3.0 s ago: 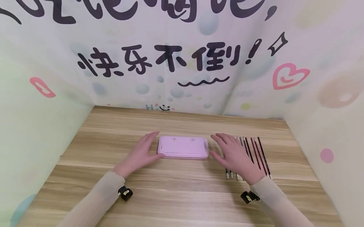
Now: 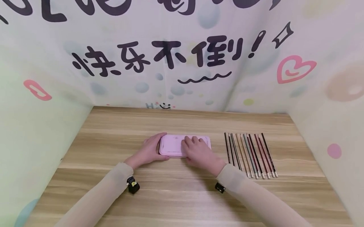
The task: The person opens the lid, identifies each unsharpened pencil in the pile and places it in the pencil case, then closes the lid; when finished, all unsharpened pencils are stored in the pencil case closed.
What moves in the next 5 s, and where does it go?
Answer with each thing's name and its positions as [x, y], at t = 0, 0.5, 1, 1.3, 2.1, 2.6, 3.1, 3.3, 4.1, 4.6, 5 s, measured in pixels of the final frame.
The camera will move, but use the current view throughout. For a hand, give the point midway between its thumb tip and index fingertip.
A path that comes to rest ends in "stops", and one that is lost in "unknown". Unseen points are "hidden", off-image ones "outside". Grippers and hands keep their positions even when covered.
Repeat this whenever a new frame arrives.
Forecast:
right hand: [185, 150] [185, 147] [184, 147] [184, 148] [192, 145] [205, 129] [204, 122] [196, 122] [215, 125] [214, 127] [212, 125]

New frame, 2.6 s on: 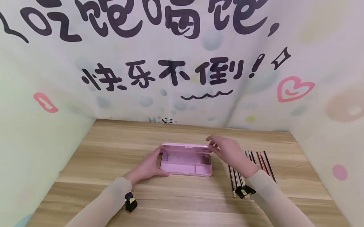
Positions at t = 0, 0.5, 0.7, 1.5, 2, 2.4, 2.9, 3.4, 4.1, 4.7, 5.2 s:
right hand: [206, 145] [205, 138] [198, 137] [217, 142] [216, 143] [213, 141] [209, 139] [207, 142] [209, 139] [210, 139] [222, 151]

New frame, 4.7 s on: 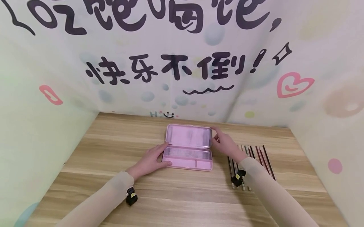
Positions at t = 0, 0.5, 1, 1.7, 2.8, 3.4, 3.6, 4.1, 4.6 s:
black unsharpened pencil: [230, 166] [230, 166] [230, 166] [228, 165] [226, 163] [224, 151] [222, 149] [209, 146] [195, 148]
right hand: [211, 133] [222, 145] [228, 161] [226, 164] [228, 168] [224, 154] [223, 153] [211, 150] [202, 151]

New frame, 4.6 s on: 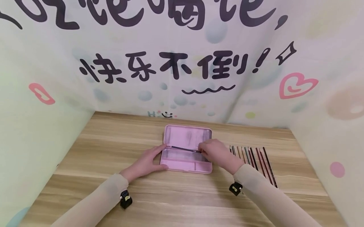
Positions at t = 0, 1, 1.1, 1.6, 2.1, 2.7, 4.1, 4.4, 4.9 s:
black unsharpened pencil: [194, 151] [186, 152] [186, 152] [187, 152] [186, 158] stops
dark unsharpened pencil: [238, 169] [238, 169] [238, 169] [238, 169] [238, 169] [238, 169] [238, 169] [240, 163] [234, 156]
right hand: [201, 152] [193, 152] [193, 152] [194, 152] [211, 156] [233, 163] [237, 167] [238, 163] [233, 157]

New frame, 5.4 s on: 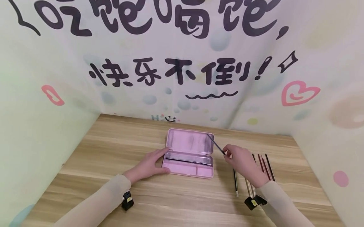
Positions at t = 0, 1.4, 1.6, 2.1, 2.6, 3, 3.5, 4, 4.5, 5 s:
dark unsharpened pencil: [224, 154] [191, 157] [190, 158] stops
right hand: [224, 154] [192, 157] [191, 159] [191, 159] [194, 158] [197, 158] [204, 161] [226, 167] [243, 172] [243, 174]

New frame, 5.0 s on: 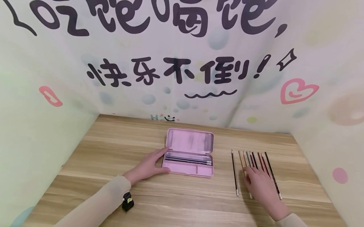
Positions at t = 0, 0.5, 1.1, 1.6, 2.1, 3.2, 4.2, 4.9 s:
tan unsharpened pencil: [245, 174] [243, 174] [243, 173] [242, 172] [241, 164] [216, 150] [192, 154] [189, 158]
right hand: [243, 173] [242, 173] [242, 176] [243, 177] [242, 168] [218, 152] [198, 156] [195, 157]

